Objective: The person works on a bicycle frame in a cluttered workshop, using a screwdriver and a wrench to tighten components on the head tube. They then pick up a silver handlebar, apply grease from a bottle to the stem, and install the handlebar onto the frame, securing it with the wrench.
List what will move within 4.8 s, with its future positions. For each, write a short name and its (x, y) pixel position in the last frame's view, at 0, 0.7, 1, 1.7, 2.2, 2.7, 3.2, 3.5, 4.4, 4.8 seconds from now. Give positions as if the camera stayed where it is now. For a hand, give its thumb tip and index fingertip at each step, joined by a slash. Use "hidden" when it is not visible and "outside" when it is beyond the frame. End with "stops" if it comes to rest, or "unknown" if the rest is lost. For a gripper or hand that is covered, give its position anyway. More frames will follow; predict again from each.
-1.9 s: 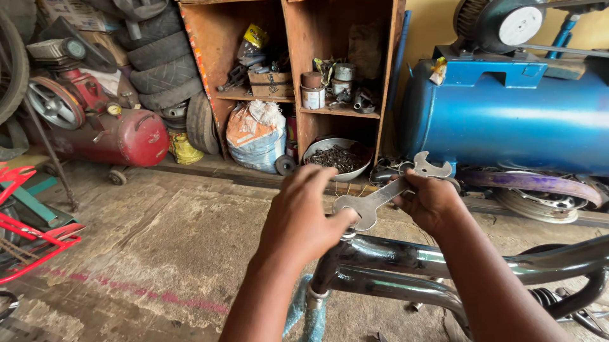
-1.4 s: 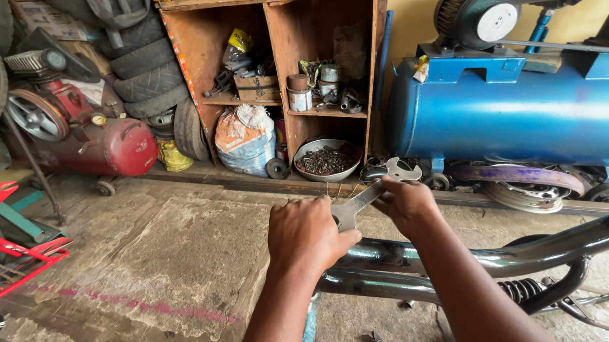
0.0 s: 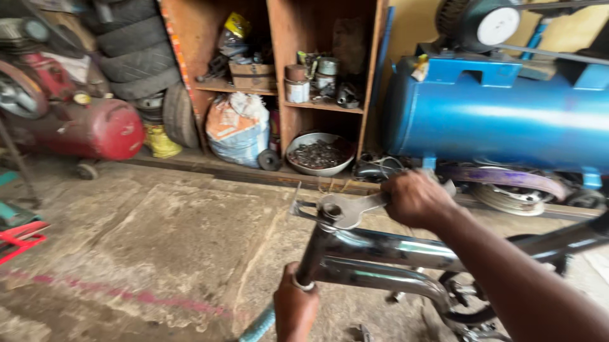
flat steel wrench: (378, 200) (388, 219) (388, 220) (374, 201) (362, 198) (385, 226) (386, 223) (392, 222) (401, 215) (378, 194)
black bicycle frame with blue-wrapped fork: (404, 250) (414, 263) (417, 266) (413, 254) (406, 257) (407, 264) (402, 259) (406, 260) (413, 262) (411, 258)
left hand: (314, 282)/(300, 264) (278, 212)/(281, 211) (297, 185)/(313, 194) (298, 185)/(307, 192) (287, 195)/(295, 200) (290, 194)/(302, 196) (309, 300)/(297, 287) (272, 245)/(277, 243) (303, 194)/(312, 195) (302, 193)/(309, 194)
right hand: (392, 196)/(390, 201) (377, 228)/(379, 216) (392, 223)/(384, 215) (376, 211)/(366, 192) (364, 208)/(350, 190) (385, 233)/(384, 225) (383, 231)/(382, 221) (388, 230)/(383, 219) (396, 229)/(396, 217) (377, 207)/(371, 200)

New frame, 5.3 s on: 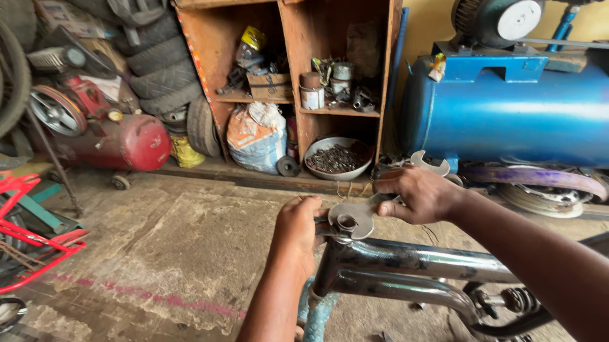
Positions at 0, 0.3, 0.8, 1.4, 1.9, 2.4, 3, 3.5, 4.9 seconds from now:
flat steel wrench: (383, 200) (397, 218) (410, 246) (384, 187) (381, 200) (395, 213) (397, 209) (395, 206) (365, 169)
black bicycle frame with blue-wrapped fork: (421, 261) (432, 268) (420, 282) (435, 254) (433, 257) (425, 268) (443, 275) (430, 260) (421, 260)
left hand: (317, 199)/(325, 203) (317, 199)/(326, 202) (319, 200)/(325, 204) (327, 195)/(336, 199) (324, 190)/(333, 202) (321, 194)/(329, 205) (347, 328)/(316, 293) (347, 298)/(335, 276) (337, 299)/(330, 275)
right hand: (378, 212)/(378, 203) (388, 227)/(392, 214) (392, 242)/(422, 258) (386, 210)/(377, 187) (386, 199)/(368, 191) (398, 216)/(388, 210) (399, 211)/(405, 213) (394, 220)/(390, 200) (361, 188)/(344, 183)

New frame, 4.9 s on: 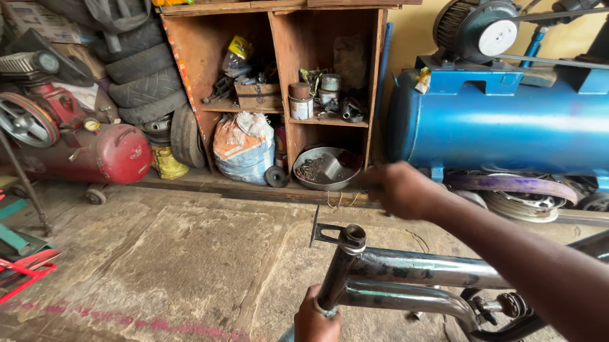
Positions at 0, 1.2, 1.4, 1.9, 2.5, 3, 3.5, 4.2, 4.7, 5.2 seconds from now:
flat steel wrench: (366, 180) (371, 162) (384, 181) outside hidden hidden hidden outside stops
black bicycle frame with blue-wrapped fork: (428, 269) (426, 264) (426, 262) (348, 262) stops
left hand: (337, 312)/(328, 287) (341, 309)/(330, 285) (348, 312)/(314, 278) (166, 322)/(167, 329) (205, 304)/(201, 303) (324, 240)/(316, 213) (312, 239)/(299, 212) outside outside outside
right hand: (364, 199)/(346, 193) (373, 185)/(363, 165) (382, 207)/(380, 181) outside (248, 299)/(251, 295) (329, 178)/(344, 200) (360, 145)/(347, 156) unknown

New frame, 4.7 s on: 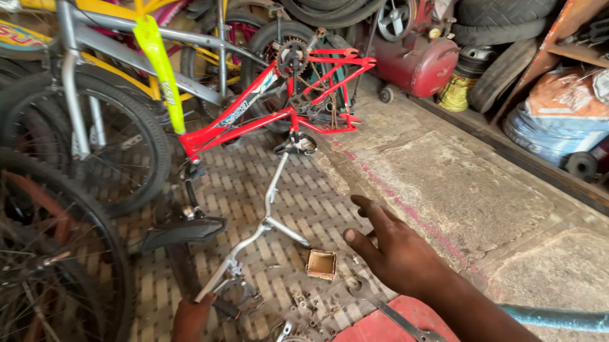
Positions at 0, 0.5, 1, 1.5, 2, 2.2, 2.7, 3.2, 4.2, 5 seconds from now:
silver handlebar with stem: (265, 224) (286, 202) (340, 253) outside outside outside (477, 320) (498, 299) (443, 280) (473, 300)
left hand: (215, 291)/(206, 301) (251, 219)/(242, 242) (352, 93)/(323, 87) outside outside outside/(582, 231) (500, 227)/(457, 192) (533, 262)/(493, 230) (380, 172)/(392, 159) (385, 166)/(424, 151)
right hand: (350, 237)/(356, 198) (383, 223)/(387, 193) (482, 247)/(480, 203) (550, 277)/(543, 254) (508, 255)/(496, 246) (503, 264)/(506, 210) (508, 226)/(502, 223) outside (487, 247)/(480, 220) (474, 251)/(489, 161)

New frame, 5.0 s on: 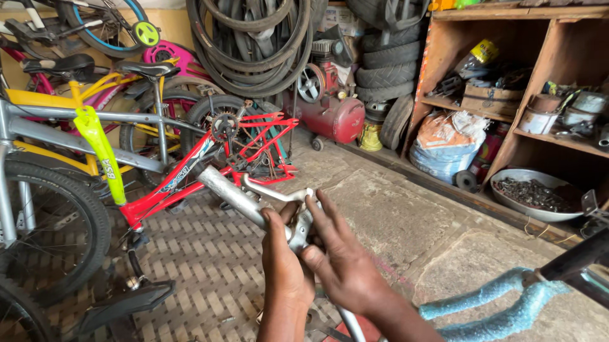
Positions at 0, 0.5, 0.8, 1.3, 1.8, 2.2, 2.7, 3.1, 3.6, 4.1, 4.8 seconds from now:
silver handlebar with stem: (328, 285) (300, 236) (286, 231) (282, 222) (287, 224) (282, 224) (294, 236) (299, 249) (287, 245) (288, 260) (310, 271)
left hand: (264, 212)/(298, 198) (138, 251)/(195, 209) (184, 225)/(219, 205) (278, 227)/(264, 210) (269, 215)/(288, 221) (261, 217)/(279, 216) (276, 219)/(290, 226) (281, 221)/(289, 237) (245, 226)/(273, 213) (228, 230)/(273, 209) (261, 223)/(305, 217)
right hand: (307, 250)/(317, 199) (375, 276)/(384, 232) (370, 255)/(383, 235) (365, 249)/(388, 221) (382, 229)/(401, 206) (378, 237)/(393, 216) (368, 242)/(383, 201) (336, 279)/(337, 252) (322, 304)/(330, 279) (325, 254)/(326, 231) (383, 205)/(391, 184)

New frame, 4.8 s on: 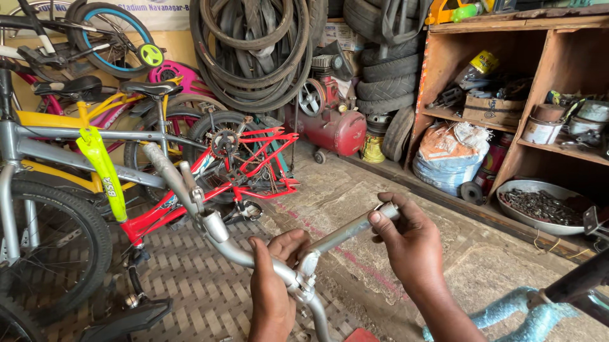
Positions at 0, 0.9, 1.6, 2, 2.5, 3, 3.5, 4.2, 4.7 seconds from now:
silver handlebar with stem: (302, 288) (299, 267) (346, 258) (347, 270) (324, 302) (325, 299) (321, 298) (601, 219) outside
left hand: (253, 241)/(298, 233) (267, 228)/(274, 226) (241, 224)/(267, 215) (270, 221)/(287, 202) (266, 223)/(275, 207) (264, 219)/(271, 204) (256, 209)/(270, 195) (427, 69)/(443, 60) outside
right hand: (372, 220)/(381, 199) (307, 294)/(308, 250) (359, 241)/(339, 251) (361, 243)/(343, 264) (356, 261)/(340, 277) (356, 261)/(343, 266) (352, 252)/(336, 272) (598, 178)/(582, 173) outside

